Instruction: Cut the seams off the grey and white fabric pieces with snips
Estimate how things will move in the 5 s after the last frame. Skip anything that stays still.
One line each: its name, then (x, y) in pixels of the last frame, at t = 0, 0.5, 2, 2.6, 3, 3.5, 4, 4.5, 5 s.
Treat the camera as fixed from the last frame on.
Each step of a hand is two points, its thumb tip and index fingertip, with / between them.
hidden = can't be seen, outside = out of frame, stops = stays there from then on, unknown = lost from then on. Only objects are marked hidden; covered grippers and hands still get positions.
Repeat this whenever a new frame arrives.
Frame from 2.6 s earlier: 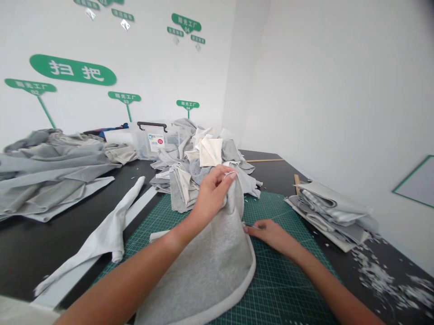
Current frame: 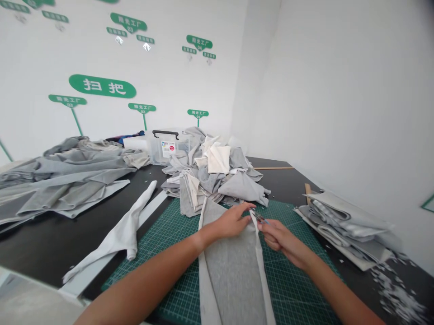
grey fabric piece with white edges: (233, 275) (235, 283) (235, 289) (235, 289) (236, 289) (235, 288) (235, 286) (234, 280) (234, 276)
left hand: (251, 218)/(257, 208) (252, 225)/(248, 229) (250, 220)/(245, 228) (250, 221)/(246, 229) (250, 222)/(247, 229) (250, 222)/(250, 229) (249, 221)/(248, 229) (247, 219)/(246, 226) (237, 207)/(238, 214)
right hand: (257, 224)/(261, 229) (256, 221)/(260, 228) (254, 222)/(261, 235) (253, 223)/(259, 236) (253, 224)/(259, 236) (257, 221)/(259, 235) (250, 226)/(255, 235) (250, 228)/(254, 237) (248, 229)/(255, 237)

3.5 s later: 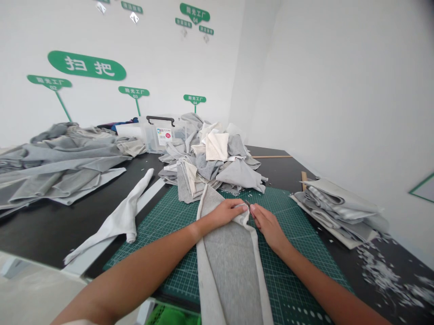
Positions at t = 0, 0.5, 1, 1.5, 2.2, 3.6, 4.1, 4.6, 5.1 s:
grey fabric piece with white edges: (232, 266) (232, 264) (230, 260) (231, 256) (244, 249) (218, 250) (219, 248) stops
blue-handled thread snips: (250, 209) (255, 212) (254, 212) (255, 211) (259, 217) (278, 214) (269, 210) (267, 208) (268, 206)
left hand: (248, 208)/(247, 214) (246, 207)/(245, 214) (244, 204)/(243, 212) (235, 193)/(236, 200) (221, 179)/(225, 181) (171, 188)/(175, 191) (252, 218)/(257, 208) (247, 208)/(246, 217) (249, 213)/(249, 211)
right hand: (254, 206)/(256, 220) (247, 211)/(251, 219) (247, 213)/(251, 222) (245, 214)/(251, 221) (255, 219)/(257, 222) (273, 218)/(287, 223) (261, 216)/(269, 222) (258, 216)/(256, 209) (257, 209)/(255, 212)

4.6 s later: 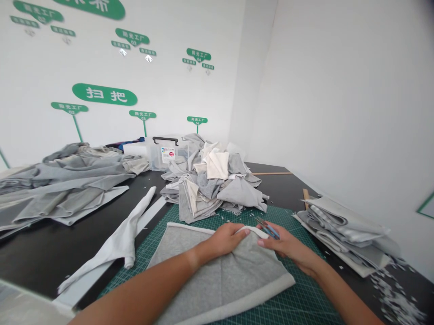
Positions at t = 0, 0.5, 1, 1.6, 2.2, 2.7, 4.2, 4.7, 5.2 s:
left hand: (248, 230)/(248, 239) (250, 234)/(251, 233) (250, 235)/(244, 245) (248, 232)/(252, 234) (250, 234)/(250, 233) stops
right hand: (259, 238)/(257, 230) (258, 231)/(257, 234) (260, 227)/(258, 229) (256, 228)/(256, 232) (254, 232)/(255, 233) (254, 232)/(255, 232) (255, 231)/(263, 242) stops

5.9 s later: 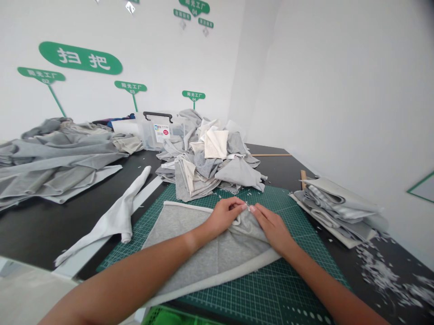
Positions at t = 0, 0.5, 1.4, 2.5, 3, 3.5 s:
grey fabric piece with white edges: (216, 253) (216, 252) (215, 252) (223, 234) (240, 210) (239, 207)
blue-handled thread snips: hidden hidden hidden hidden (343, 179) (361, 166)
left hand: (247, 206)/(247, 209) (247, 206)/(247, 210) (249, 209)/(248, 212) (206, 201)/(210, 202) (185, 187)/(187, 192) (167, 160)/(176, 172)
right hand: (254, 208)/(259, 220) (252, 208)/(259, 220) (251, 208)/(252, 212) unknown

